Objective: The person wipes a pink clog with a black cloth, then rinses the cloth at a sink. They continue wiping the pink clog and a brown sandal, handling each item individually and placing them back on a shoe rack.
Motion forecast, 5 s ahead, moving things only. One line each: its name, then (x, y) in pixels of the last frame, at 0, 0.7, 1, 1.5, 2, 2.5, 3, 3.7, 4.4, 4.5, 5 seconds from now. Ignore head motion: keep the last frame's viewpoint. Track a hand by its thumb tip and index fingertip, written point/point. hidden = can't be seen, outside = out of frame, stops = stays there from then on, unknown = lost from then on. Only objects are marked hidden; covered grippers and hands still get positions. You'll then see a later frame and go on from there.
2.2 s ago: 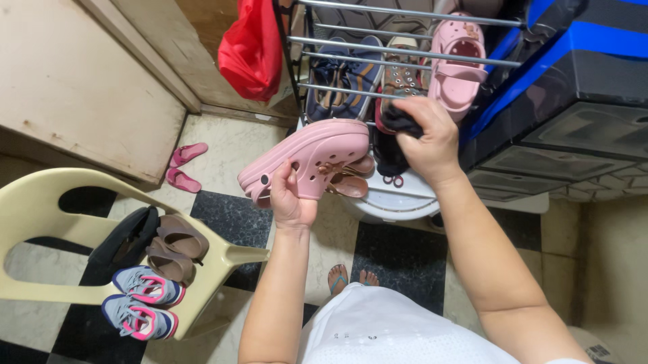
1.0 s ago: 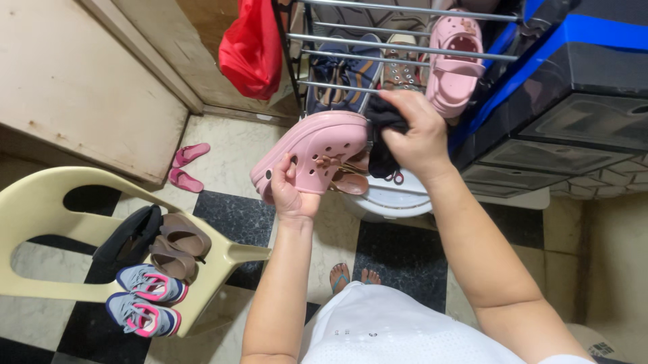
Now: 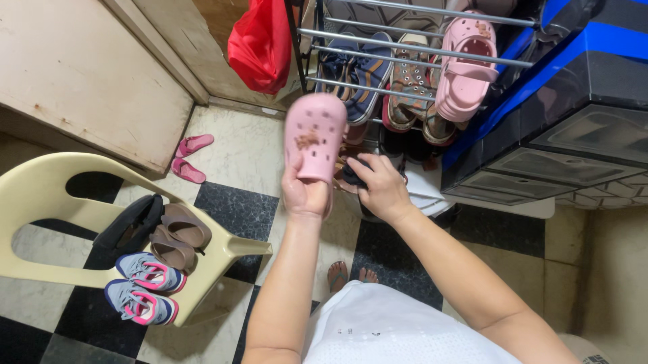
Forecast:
pink clog: (315, 139) (322, 149) (319, 149) (327, 153) (330, 156) (329, 148) (319, 145) (315, 143) (305, 163) (306, 166) (312, 170)
black cloth: (356, 177) (371, 125) (348, 157) (366, 123) (365, 125) (360, 120) (347, 142) (363, 127) (339, 130) (351, 144) (352, 123)
left hand: (300, 155)/(305, 136) (319, 166)/(317, 146) (317, 159)/(322, 141) (325, 165)/(328, 149) (325, 161)/(331, 146) (322, 156)/(326, 140) (305, 155)/(316, 138) (308, 154)/(313, 136) (333, 162)/(335, 155) (335, 168)/(338, 162) (346, 170)/(352, 164)
right hand: (364, 181)/(353, 154) (369, 138)/(365, 108) (348, 155)/(341, 130) (364, 132)/(355, 110) (365, 137)/(357, 115) (359, 137)/(356, 109) (351, 156)/(343, 128) (366, 138)/(360, 113) (341, 150)/(331, 135) (355, 142)/(343, 127) (347, 145)/(337, 134)

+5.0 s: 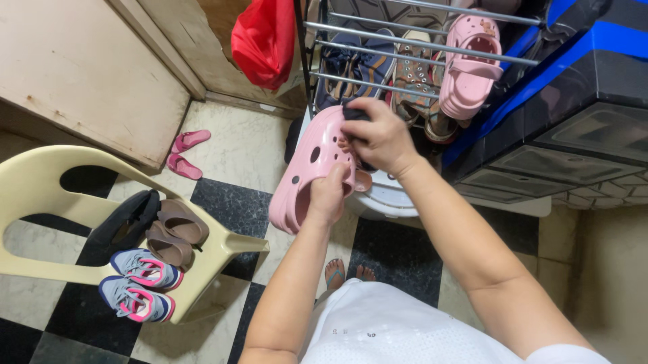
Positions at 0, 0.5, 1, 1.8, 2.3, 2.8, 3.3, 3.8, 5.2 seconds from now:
pink clog: (312, 162) (309, 155) (335, 161) (326, 152) (326, 150) (325, 150) (332, 150) (323, 140) (299, 145)
black cloth: (354, 114) (391, 111) (387, 115) (360, 113) (362, 105) (354, 112) (357, 110) (350, 115) (333, 184)
left hand: (346, 162)/(352, 157) (319, 163)/(322, 152) (338, 180)/(341, 164) (331, 161)/(331, 141) (332, 162)/(334, 140) (331, 159)/(334, 140) (329, 160)/(332, 140) (296, 148)/(313, 128) (244, 163)/(293, 126)
right hand: (348, 137)/(339, 125) (387, 126)/(377, 103) (398, 110)/(388, 89) (370, 128)/(359, 101) (368, 120)/(361, 95) (363, 135)/(354, 112) (364, 124)/(353, 95) (357, 139)/(350, 108) (353, 190)/(328, 180)

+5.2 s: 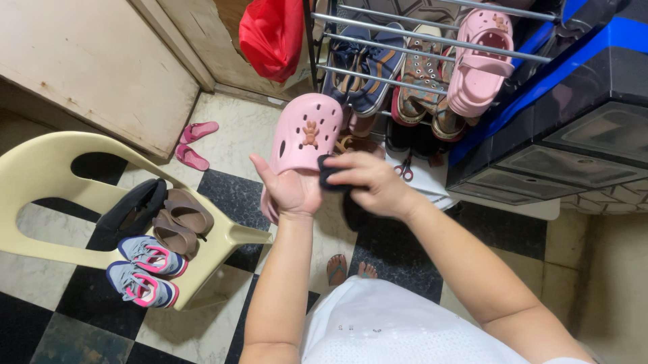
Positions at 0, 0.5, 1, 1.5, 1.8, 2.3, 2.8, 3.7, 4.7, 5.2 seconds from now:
pink clog: (304, 140) (301, 135) (296, 141) (298, 130) (304, 141) (306, 130) (318, 156) (328, 151) (333, 144) (331, 142)
black cloth: (336, 180) (332, 151) (342, 153) (314, 152) (365, 170) (322, 158) (330, 130) (353, 109) (366, 92) (380, 94)
left hand: (249, 156)/(298, 120) (270, 156)/(299, 117) (275, 156)/(299, 121) (259, 154)/(297, 122) (240, 160)/(287, 126) (256, 155)/(293, 126) (263, 163)/(303, 131) (265, 156)/(318, 126) (269, 157)/(320, 130) (300, 158)/(323, 129)
right hand: (357, 186)/(332, 175) (350, 166)/(333, 143) (348, 150)/(331, 127) (328, 182)/(309, 162) (369, 160)/(355, 145) (337, 188)/(317, 164) (345, 153)/(332, 122) (360, 118)/(349, 98) (376, 110)/(364, 90) (384, 110)/(373, 83)

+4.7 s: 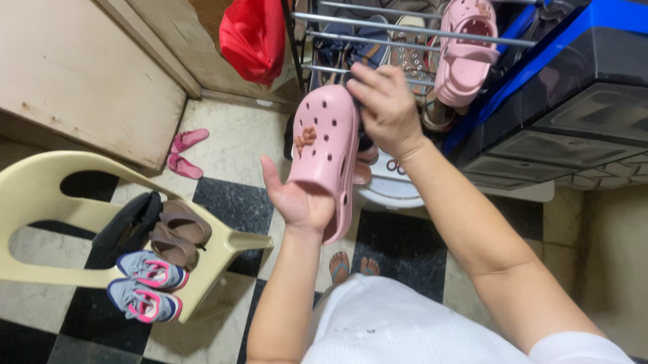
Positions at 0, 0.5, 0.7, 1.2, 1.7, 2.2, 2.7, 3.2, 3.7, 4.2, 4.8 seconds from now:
pink clog: (325, 147) (323, 145) (314, 144) (334, 149) (330, 143) (329, 139) (324, 135) (297, 130) (269, 125) (268, 126) (277, 162)
black cloth: (354, 91) (369, 93) (341, 127) (363, 102) (361, 115) (361, 103) (352, 85) (356, 130) (347, 161) (360, 163) (413, 118)
left hand: (262, 165)/(311, 132) (293, 163)/(315, 131) (295, 156)/(307, 128) (306, 161)/(320, 131) (305, 151)/(321, 122) (297, 144)/(317, 116) (278, 147)/(312, 115) (242, 150)/(272, 113) (226, 151)/(255, 112) (230, 151)/(249, 118) (320, 174)/(310, 170)
right hand: (367, 109)/(352, 89) (374, 108)/(361, 82) (346, 146)/(333, 126) (360, 125)/(350, 105) (362, 129)/(351, 111) (355, 130)/(346, 115) (358, 101)/(344, 74) (367, 122)/(353, 97) (355, 161)/(338, 142) (362, 175)/(351, 151) (431, 110)/(439, 87)

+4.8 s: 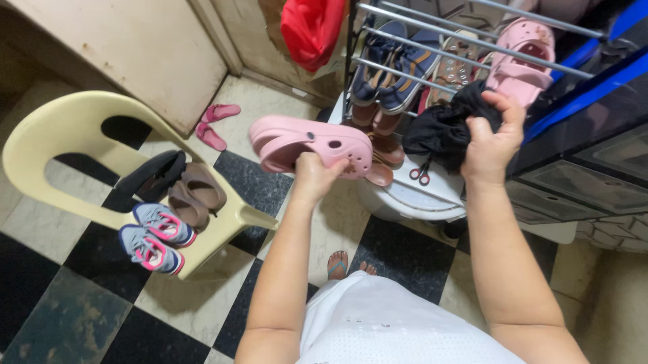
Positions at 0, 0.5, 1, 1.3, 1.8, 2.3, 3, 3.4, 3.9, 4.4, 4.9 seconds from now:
pink clog: (309, 144) (328, 147) (350, 184) (360, 161) (349, 182) (348, 215) (322, 166) (333, 186) (289, 174) (318, 228) (275, 254)
black cloth: (451, 126) (364, 136) (366, 137) (400, 134) (382, 157) (371, 149) (353, 199) (375, 158) (355, 187) (331, 192) (309, 247)
left hand: (347, 163)/(338, 158) (369, 179)/(357, 181) (363, 188)/(355, 183) (356, 212)/(355, 198) (345, 201)/(350, 163) (314, 152)/(354, 149) (275, 152)/(318, 136) (296, 176)/(328, 191) (324, 214)/(329, 220) (295, 204)/(304, 213) (290, 271)/(289, 256)
right hand: (470, 123)/(483, 101) (365, 145)/(359, 129) (369, 152)/(358, 139) (400, 107)/(392, 94) (378, 156)/(367, 146) (339, 172)/(333, 158) (360, 208)/(348, 198) (377, 170)/(372, 158) (357, 178)/(347, 169) (336, 177)/(330, 168) (314, 232)/(310, 224)

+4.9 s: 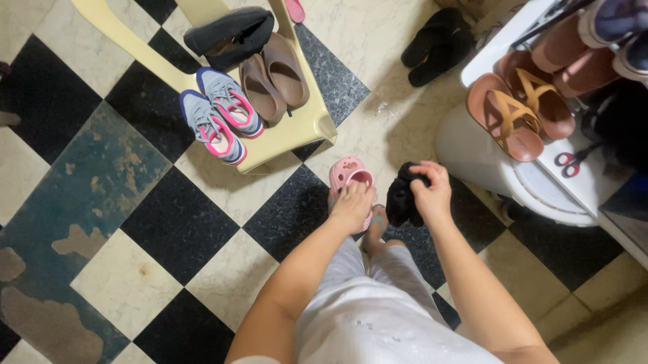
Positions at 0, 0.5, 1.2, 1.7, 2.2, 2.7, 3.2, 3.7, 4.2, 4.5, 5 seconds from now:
pink clog: (349, 180) (318, 189) (297, 169) stops
pink clog: outside outside outside outside outside outside outside outside outside outside (536, 233)
black cloth: (403, 196) (364, 201) (348, 195) (494, 229) outside outside outside outside outside outside (587, 199)
left hand: (369, 210)/(372, 193) (325, 211)/(327, 201) (330, 207)/(314, 185) (486, 242)/(485, 221) outside outside outside outside outside outside (498, 188)/(546, 169)
right hand: (416, 181)/(414, 171) (367, 189)/(364, 182) (353, 190)/(352, 180) (503, 225)/(530, 214) outside outside outside outside outside outside (547, 237)/(561, 240)

